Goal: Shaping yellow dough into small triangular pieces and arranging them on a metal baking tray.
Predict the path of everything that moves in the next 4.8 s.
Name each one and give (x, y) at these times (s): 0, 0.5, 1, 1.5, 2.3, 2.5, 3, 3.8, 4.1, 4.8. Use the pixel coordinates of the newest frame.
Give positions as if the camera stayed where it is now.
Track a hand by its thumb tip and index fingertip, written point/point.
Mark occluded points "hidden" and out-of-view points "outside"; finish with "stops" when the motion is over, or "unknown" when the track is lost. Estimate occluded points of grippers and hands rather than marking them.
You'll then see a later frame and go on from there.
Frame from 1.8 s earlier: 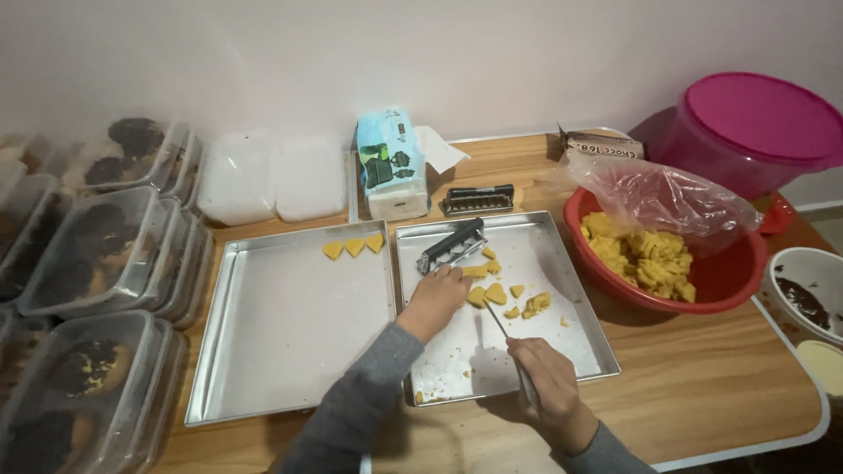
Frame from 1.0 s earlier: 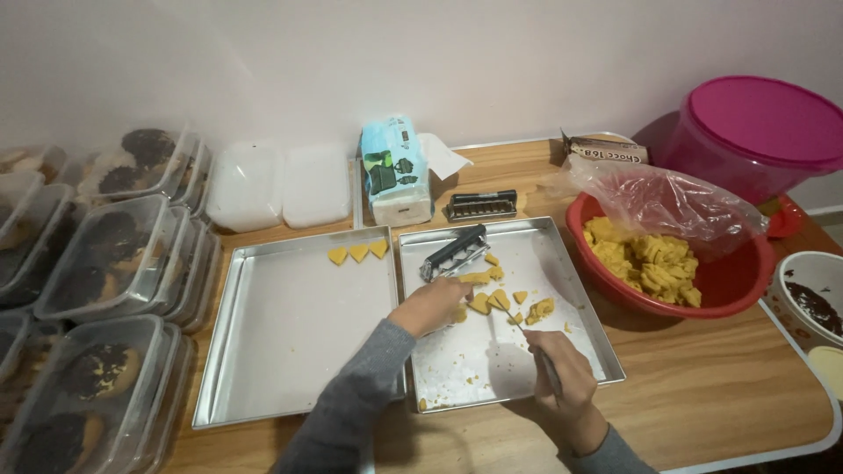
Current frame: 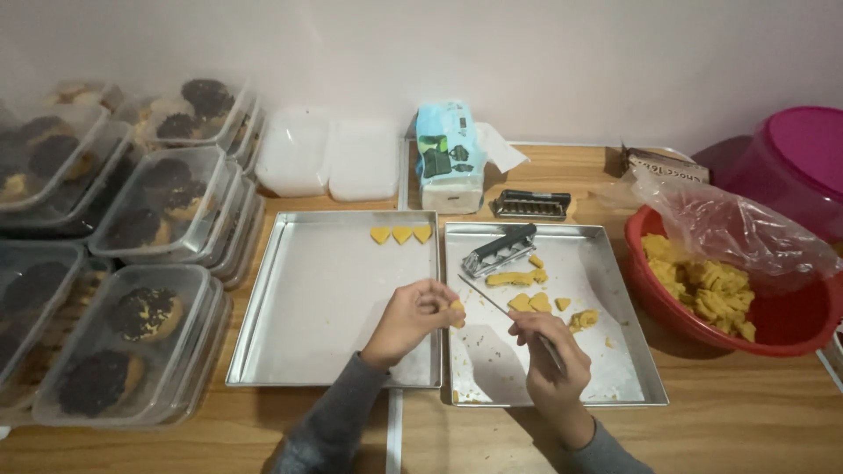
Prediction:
metal table knife: (511, 317) (498, 326) (502, 307) (476, 303) (485, 311) (487, 319) (454, 331) (498, 300) (495, 317) (501, 310)
heart-shaped yellow dough piece: (457, 312) (451, 307) (438, 300) (422, 293) (421, 288) (420, 285) (419, 287) (415, 292) (411, 295) (364, 263)
left hand: (465, 313)/(456, 302) (454, 302)/(444, 290) (440, 296)/(435, 290) (429, 290)/(411, 270) (411, 278)/(413, 275) (412, 284)/(410, 275) (427, 296)/(415, 275) (420, 286)/(417, 274) (415, 278)/(416, 279) (371, 268)/(362, 251)
right hand: (528, 330)/(521, 324) (516, 342)/(506, 331) (521, 319)/(514, 311) (496, 309)/(485, 306) (503, 318)/(493, 310) (505, 323)/(494, 314) (471, 344)/(465, 335) (517, 305)/(510, 297) (508, 319)/(502, 315) (516, 310)/(508, 307)

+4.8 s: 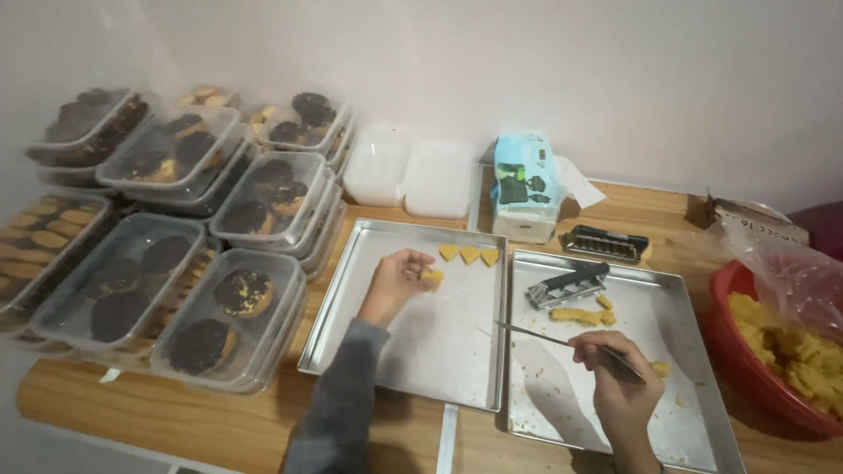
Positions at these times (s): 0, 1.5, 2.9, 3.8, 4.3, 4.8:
heart-shaped yellow dough piece: (432, 276) (425, 248) hidden (427, 248) stops
left hand: (438, 282)/(432, 265) (435, 262)/(426, 238) (450, 256)/(444, 240) (428, 262)/(426, 241) (431, 251)/(427, 243) (428, 254)/(427, 245)

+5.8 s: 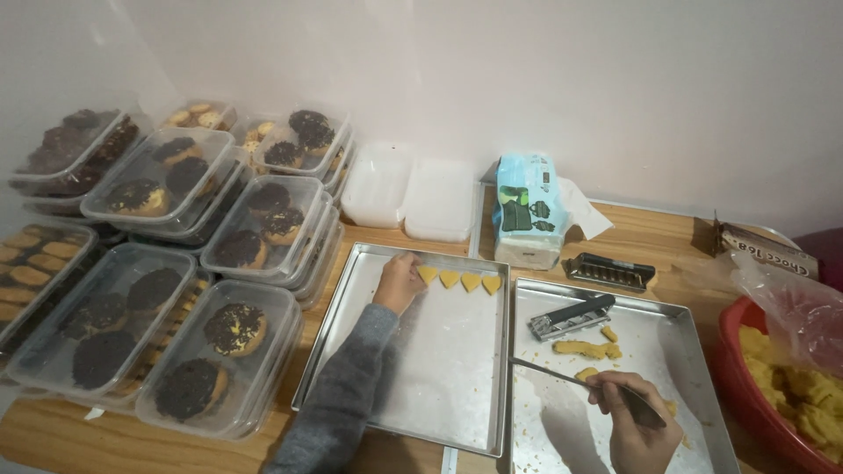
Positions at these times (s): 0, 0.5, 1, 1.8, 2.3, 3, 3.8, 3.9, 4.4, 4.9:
left hand: (424, 286)/(423, 266) (439, 285)/(442, 267) (452, 288)/(445, 267) (428, 279)/(419, 267) (440, 282)/(434, 260) (450, 283)/(439, 269) (451, 281)/(442, 267) (442, 277)/(440, 271) (417, 318)/(433, 296) (419, 310)/(444, 279)

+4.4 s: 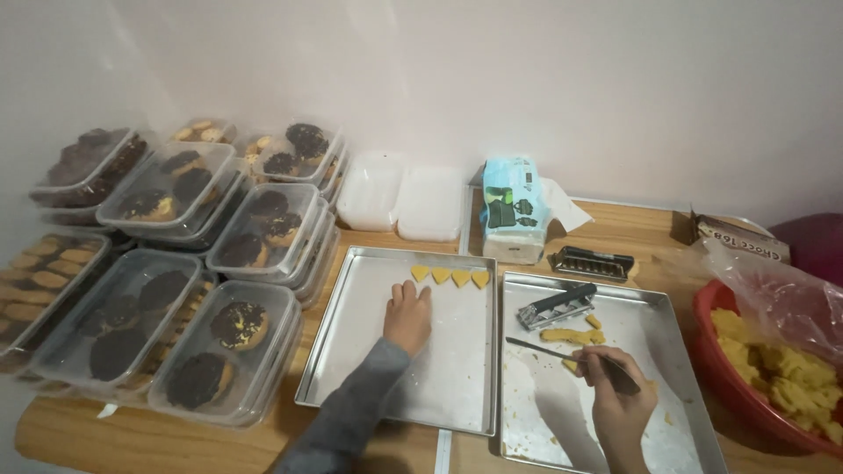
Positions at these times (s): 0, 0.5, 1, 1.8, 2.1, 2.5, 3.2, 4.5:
metal table knife: (574, 358) (577, 358) (602, 351) (677, 432) (639, 421) (598, 410) (589, 406) (606, 409)
left hand: (411, 314)/(425, 293) (413, 307)/(436, 276) (419, 327)/(432, 310) (447, 451)/(439, 443) (523, 458)/(517, 466) outside/(541, 460) outside/(543, 457) unknown
right hand: (590, 358)/(586, 352) (593, 357)/(587, 351) (624, 351)/(622, 348) (701, 450)/(691, 438) (623, 433)/(647, 429) (570, 441)/(600, 417) (563, 437)/(587, 416) (565, 456)/(611, 424)

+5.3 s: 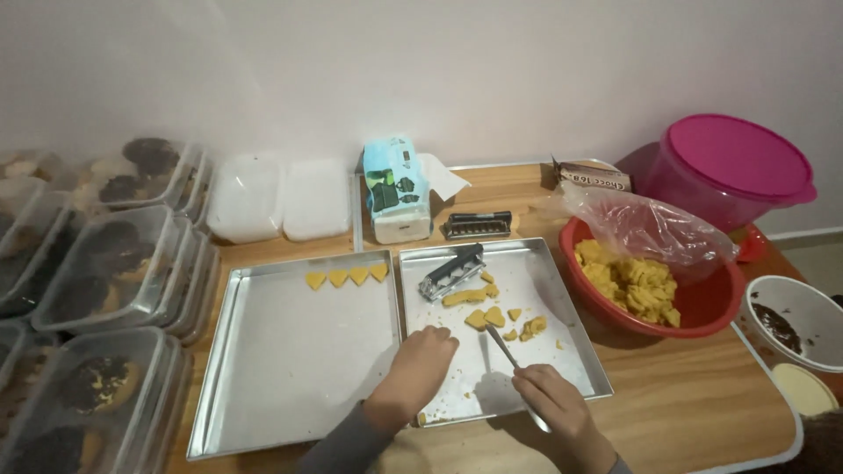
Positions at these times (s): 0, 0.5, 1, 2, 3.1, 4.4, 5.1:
metal table knife: (516, 367) (510, 376) (507, 378) (498, 375) (490, 372) (526, 359) (532, 352)
left hand: (426, 353)/(446, 353) (427, 348)/(445, 342) (429, 343)/(441, 349) (438, 346)/(447, 349) (439, 351)/(446, 354) (443, 335)/(458, 319) (465, 334)/(472, 306)
right hand: (491, 414)/(511, 382) (492, 416)/(506, 393) (485, 414)/(500, 394) (476, 415)/(495, 392) (468, 414)/(484, 385) (543, 365)/(537, 363) (538, 357)/(559, 373)

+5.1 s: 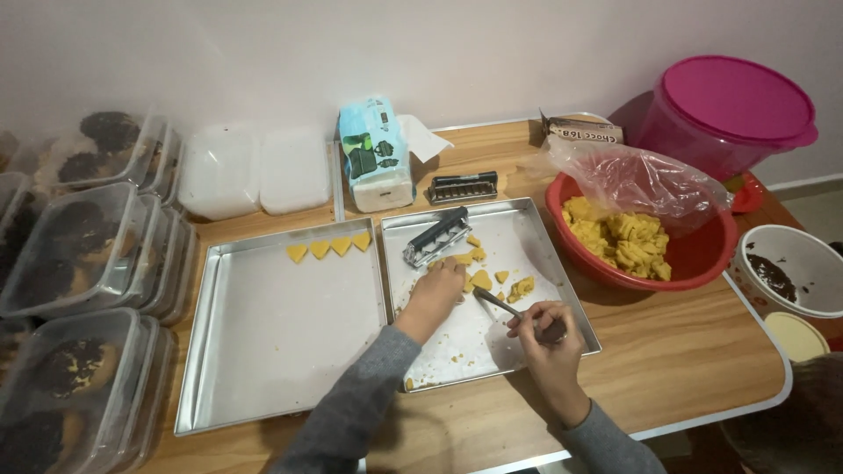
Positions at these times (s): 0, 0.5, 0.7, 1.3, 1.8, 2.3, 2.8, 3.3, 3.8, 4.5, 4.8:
metal table knife: (515, 312) (519, 308) (520, 307) (520, 306) (519, 306) (516, 302) (512, 300) (511, 306) (507, 308) (467, 277) (450, 276)
heart-shaped yellow dough piece: (468, 283) (466, 282) (466, 281) (468, 281) (464, 281) (460, 279) (460, 279) (461, 279) (451, 285) (417, 290) (421, 298)
left hand: (453, 299)/(459, 271) (438, 292)/(458, 273) (451, 294)/(458, 274) (447, 290)/(453, 278) (460, 288)/(459, 271) (458, 290)/(456, 276) (447, 287)/(457, 280) (450, 275)/(456, 278) (450, 279)/(449, 282) (416, 284)/(420, 276) (421, 292)/(420, 284)
right hand: (521, 317)/(542, 331) (524, 310)/(543, 315) (533, 307)/(555, 323) (532, 307)/(556, 321) (530, 305)/(554, 320) (524, 303)/(546, 316) (520, 303)/(543, 314) (520, 309)/(539, 318) (520, 312)/(538, 323) (481, 295)/(487, 302) (442, 304)/(467, 303)

